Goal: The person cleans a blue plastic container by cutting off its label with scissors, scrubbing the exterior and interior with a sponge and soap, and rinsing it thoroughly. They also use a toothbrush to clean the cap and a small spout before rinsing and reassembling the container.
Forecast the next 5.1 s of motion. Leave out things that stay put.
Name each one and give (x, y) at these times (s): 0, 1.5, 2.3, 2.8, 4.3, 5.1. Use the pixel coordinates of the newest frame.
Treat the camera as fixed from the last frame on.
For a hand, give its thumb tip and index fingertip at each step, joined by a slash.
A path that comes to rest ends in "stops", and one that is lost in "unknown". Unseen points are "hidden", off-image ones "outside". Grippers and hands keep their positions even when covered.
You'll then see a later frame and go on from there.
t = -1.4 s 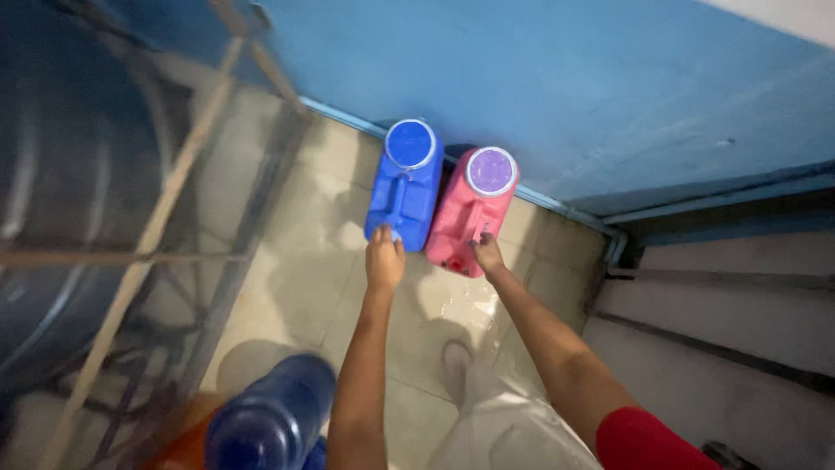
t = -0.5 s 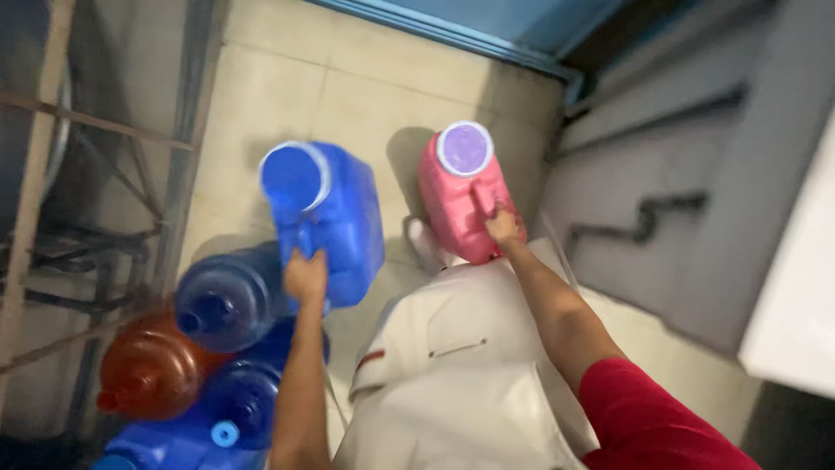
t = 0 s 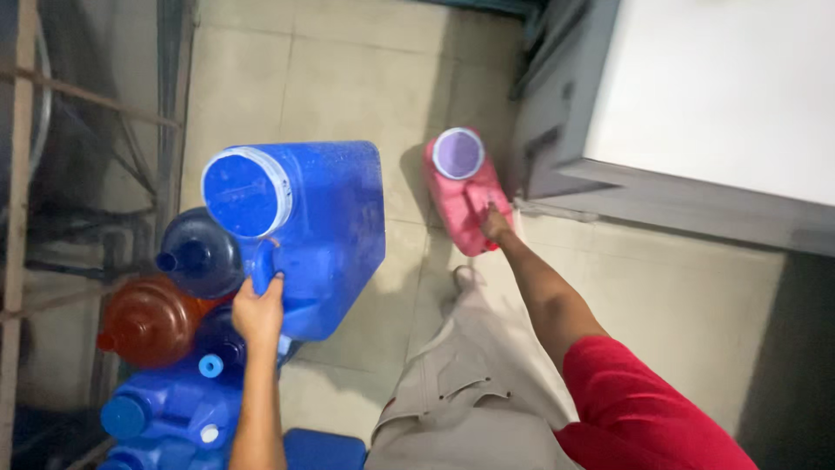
blue plastic container: (313, 238) outside outside outside outside outside
pink container with purple lid: (466, 192) hidden hidden hidden hidden outside
large round blue lid: (245, 193) outside outside stops
white plastic seal band: (250, 193) outside outside stops
left hand: (279, 279)/(270, 285) outside outside outside outside outside
right hand: (466, 219)/(477, 193) outside outside outside outside outside

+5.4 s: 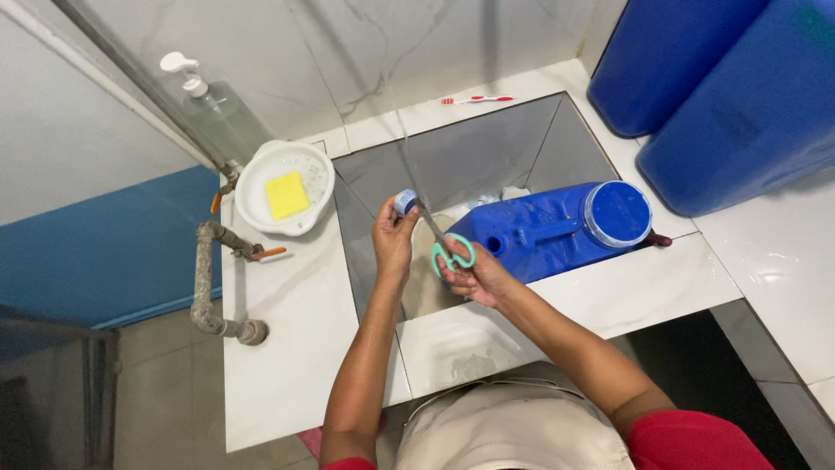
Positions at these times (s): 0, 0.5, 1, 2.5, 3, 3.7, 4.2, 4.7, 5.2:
blue plastic container: (545, 235) (545, 235) (545, 235) (531, 242) (470, 249) (455, 259) (455, 253) (452, 255) (464, 249)
green-handled scissors: (445, 244) (436, 206) (420, 182) (579, 147) (519, 182) (450, 211) (505, 210) (420, 212) (494, 223)
small blue cap: (406, 202) (418, 217) (403, 199) (410, 157) (320, 270) (312, 275) stops
large round blue lid: (618, 213) (618, 213) (618, 213) (609, 205) (526, 218) (473, 252) (474, 241) (478, 245) (480, 234)
white plastic seal band: (617, 215) (617, 215) (617, 215) (607, 210) (524, 224) (472, 257) (472, 245) (476, 250) (475, 240)
left hand: (417, 209)/(410, 198) (434, 218)/(430, 209) (412, 211)/(402, 201) (403, 139)/(408, 149) (330, 272)/(316, 260) (445, 249)/(430, 236) (448, 233)/(441, 215) (463, 284)/(456, 277) (451, 252)/(445, 224)
right hand: (452, 236)/(444, 265) (443, 218)/(446, 197) (419, 191)/(424, 177) (578, 161)/(581, 161) (519, 202)/(525, 183) (445, 227)/(453, 214) (485, 220)/(489, 203) (419, 214)/(420, 221) (473, 236)/(490, 211)

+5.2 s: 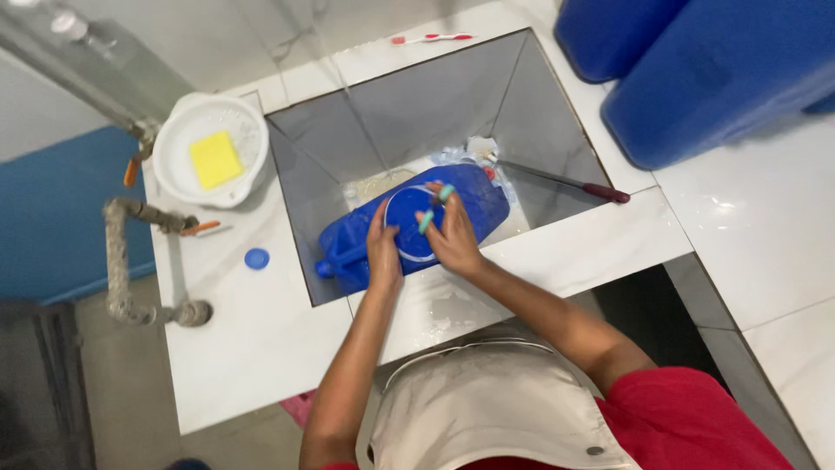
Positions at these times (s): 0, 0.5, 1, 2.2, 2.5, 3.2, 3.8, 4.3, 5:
blue plastic container: (415, 225) (406, 227) (398, 214) (398, 241) stops
green-handled scissors: (434, 208) (399, 157) (336, 169) (282, 221) (269, 219) (445, 75) (324, 187) (234, 244) (234, 244)
large round blue lid: (416, 223) (412, 224) (385, 223) (325, 243) (312, 241) (318, 187) (146, 167) (178, 261) (333, 127)
yellow and green sponge: (215, 159) (215, 159) (215, 159) (215, 159) (215, 159) (215, 159) (204, 164) (195, 167) (310, 83)
white plastic seal band: (416, 225) (413, 225) (383, 226) (296, 216) (273, 215) (400, 128) (468, 156) hidden hidden
left hand: (399, 231)/(392, 201) (397, 236)/(366, 206) (367, 236)/(357, 233) (312, 226)/(308, 208) (303, 222)/(296, 204) (308, 197)/(283, 168) (158, 204)/(141, 188) (169, 278)/(158, 252) (287, 116)/(321, 102)
right hand: (417, 217)/(435, 188) (396, 174)/(396, 151) (356, 190)/(359, 174) (327, 216)/(312, 192) (310, 213)/(300, 198) (442, 89)/(445, 87) (346, 191)/(344, 165) (177, 162)/(191, 130) (314, 123)/(305, 90)

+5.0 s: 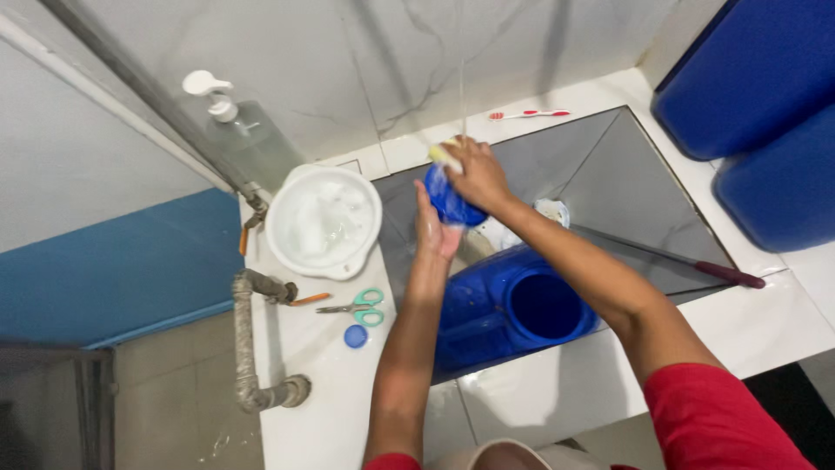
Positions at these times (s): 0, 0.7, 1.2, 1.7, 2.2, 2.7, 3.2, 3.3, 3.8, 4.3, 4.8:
large round blue lid: (455, 195) (490, 173) (486, 175) (508, 199) (480, 206) (452, 213) (445, 210) (452, 207) (389, 246) (360, 265) (343, 292)
yellow and green sponge: (447, 157) (490, 169) (517, 172) (522, 151) (483, 156) (481, 164) (474, 192) (454, 200) (407, 206) (359, 256) (379, 195)
left hand: (415, 184)/(445, 171) (460, 151)/(479, 156) (462, 162)/(485, 160) (437, 178)/(493, 174) (429, 183)/(465, 177) (402, 201)/(426, 204) (400, 195)/(441, 186) (415, 192)/(448, 185) (347, 248)/(377, 228) (318, 269)/(349, 239) (296, 295)/(325, 254)
right hand: (444, 191)/(439, 162) (493, 169)/(493, 152) (501, 174)/(499, 158) (488, 182)/(484, 176) (460, 177)/(455, 172) (455, 172)/(456, 168) (460, 203)/(457, 186) (453, 213)/(448, 194) (404, 211)/(393, 210) (380, 272)/(364, 266) (378, 184)/(372, 174)

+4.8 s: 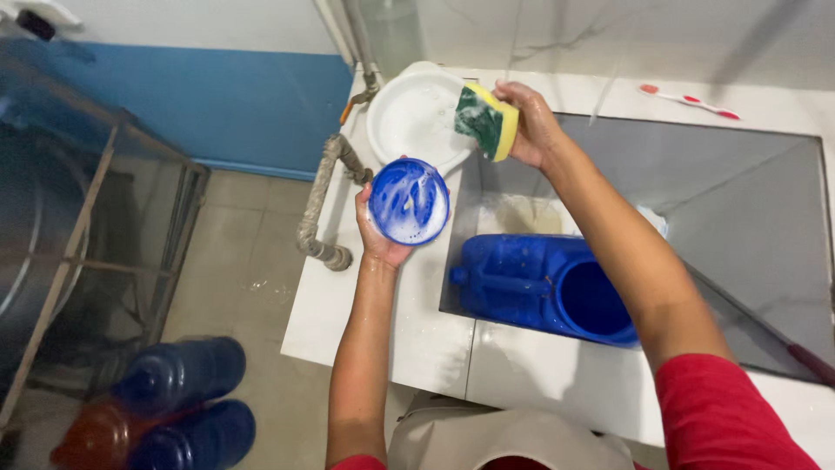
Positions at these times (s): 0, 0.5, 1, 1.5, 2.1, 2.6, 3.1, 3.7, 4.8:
blue plastic container: (548, 287) (548, 287) (538, 282) (568, 249) (554, 232) (558, 215) (513, 240) stops
large round blue lid: (408, 201) (380, 237) (369, 250) stops
yellow and green sponge: (485, 121) (424, 131) (555, 246) (591, 157) (586, 181) (545, 219) (508, 257) (588, 214) (573, 203)
left hand: (365, 183)/(407, 158) (398, 240)/(367, 200) (523, 290)/(515, 268) (567, 230)/(546, 219) (545, 202)/(523, 213) (535, 197)/(514, 199) (465, 213)/(451, 219) (459, 220)/(443, 227) (461, 217)/(449, 229)
right hand: (488, 111)/(486, 98) (433, 144)/(412, 119) (563, 254)/(561, 230) (595, 156)/(597, 152) (579, 188)/(586, 168) (537, 252)/(531, 237) (513, 271)/(509, 254) (575, 215)/(586, 197) (569, 224)/(577, 210)

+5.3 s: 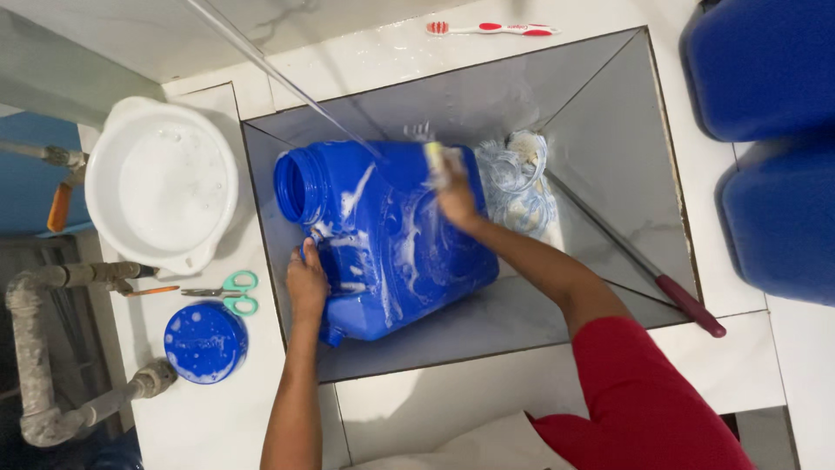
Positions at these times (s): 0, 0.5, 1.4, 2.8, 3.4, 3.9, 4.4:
blue plastic container: (389, 238) (389, 237) (388, 232) (393, 228) (384, 220) (384, 227) (421, 234)
yellow and green sponge: (440, 164) (404, 165) (338, 160) (480, 234) (456, 248) (459, 212) (512, 157)
left hand: (310, 238)/(313, 249) (311, 237)/(309, 247) (317, 232)/(315, 242) (314, 229)/(314, 242) (310, 228)/(317, 249) (309, 230)/(306, 240) (358, 274)/(351, 265)
right hand: (437, 194)/(453, 168) (408, 195)/(407, 175) (345, 193)/(337, 176) (460, 238)/(463, 212) (450, 270)/(457, 247) (443, 218)/(463, 193) (491, 162)/(489, 147)

